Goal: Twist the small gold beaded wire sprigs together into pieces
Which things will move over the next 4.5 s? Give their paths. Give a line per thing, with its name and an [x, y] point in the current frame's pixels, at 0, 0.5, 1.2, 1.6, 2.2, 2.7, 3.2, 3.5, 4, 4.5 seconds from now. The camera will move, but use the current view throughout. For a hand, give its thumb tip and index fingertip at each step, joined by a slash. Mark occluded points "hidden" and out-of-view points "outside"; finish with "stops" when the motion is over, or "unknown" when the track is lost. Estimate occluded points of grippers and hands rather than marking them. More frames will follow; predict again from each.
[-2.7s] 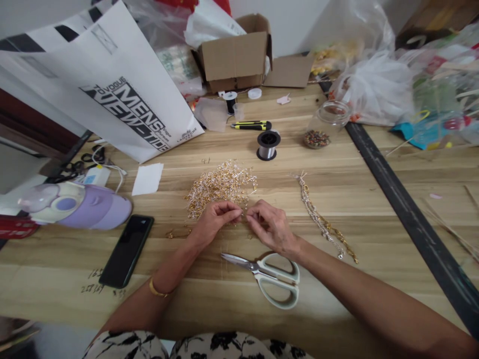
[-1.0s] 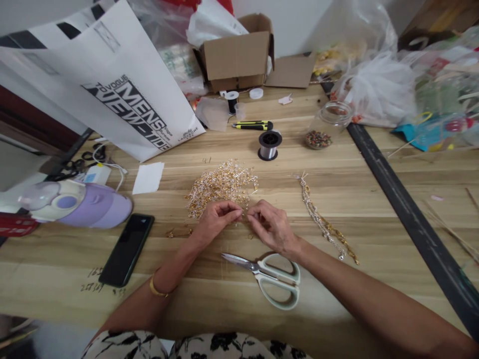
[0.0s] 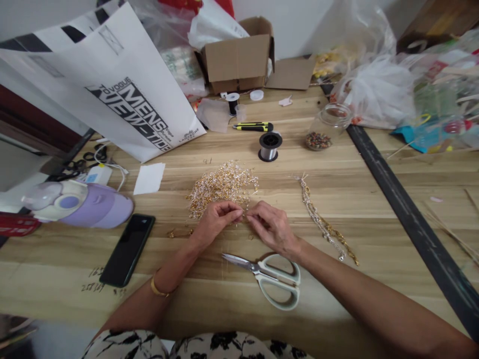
left hand: [245, 213]/[244, 215] [246, 213]/[244, 215] [246, 215]/[245, 216] [245, 214]/[244, 215] [246, 241]/[246, 245] [245, 240]/[244, 246] [247, 232]/[246, 236] [241, 210]/[238, 212] [245, 212]/[242, 214] [244, 213]/[242, 215]

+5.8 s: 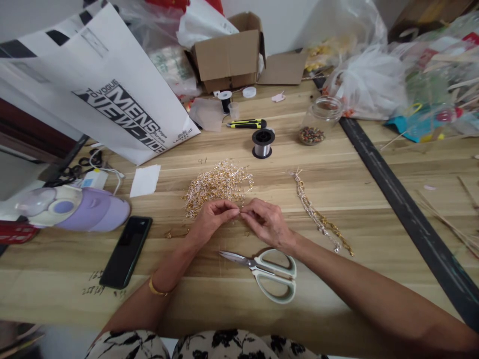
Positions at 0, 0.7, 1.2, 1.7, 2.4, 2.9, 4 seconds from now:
right hand: [244, 215]/[242, 217] [243, 216]/[240, 214] [243, 216]/[241, 215] [244, 216]/[241, 217] [250, 209]/[246, 213] [245, 216]/[243, 216] [243, 205]/[244, 207]

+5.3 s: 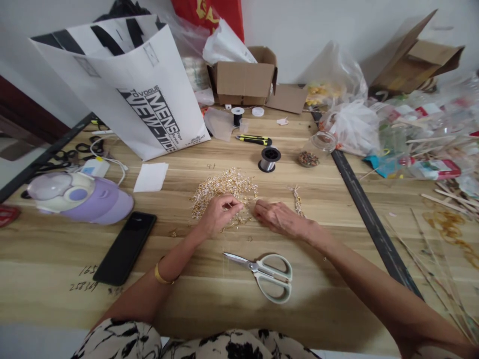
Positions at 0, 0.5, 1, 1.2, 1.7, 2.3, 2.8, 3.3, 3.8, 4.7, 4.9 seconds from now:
thin wire with small gold beads: [245, 207] [248, 209] [250, 211] [252, 212] [257, 210] [254, 213] [250, 216] stops
left hand: [243, 206]/[241, 212] [246, 208]/[243, 214] [249, 209]/[245, 215] [253, 211]/[251, 216] [262, 212]/[259, 218] [258, 218]/[255, 225] [254, 218]/[252, 226] [253, 218]/[253, 225] [255, 224]/[252, 230] [251, 222]/[249, 226] [251, 221]/[249, 226]
right hand: [259, 216]/[258, 220] [255, 219]/[252, 219] [258, 219]/[255, 221] [258, 221]/[257, 221] [265, 211]/[262, 213] [270, 210]/[263, 208] [256, 219]/[249, 211] [258, 215]/[255, 218] [262, 213]/[260, 215] stops

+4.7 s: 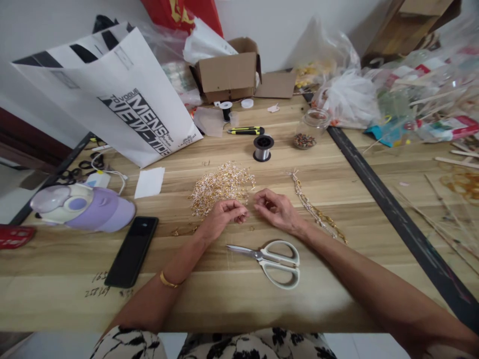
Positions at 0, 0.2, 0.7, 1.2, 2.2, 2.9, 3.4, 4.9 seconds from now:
left hand: [248, 210]/[248, 216] [248, 210]/[248, 215] [246, 209]/[246, 213] [245, 209]/[245, 213] [246, 206]/[245, 210] [252, 206]/[250, 210] [257, 209]/[254, 215] [250, 210]/[250, 205]
right hand: [256, 207]/[255, 203] [258, 205]/[256, 200] [262, 201]/[259, 202] [264, 198]/[262, 199] [253, 208]/[246, 205] [257, 202]/[257, 206] stops

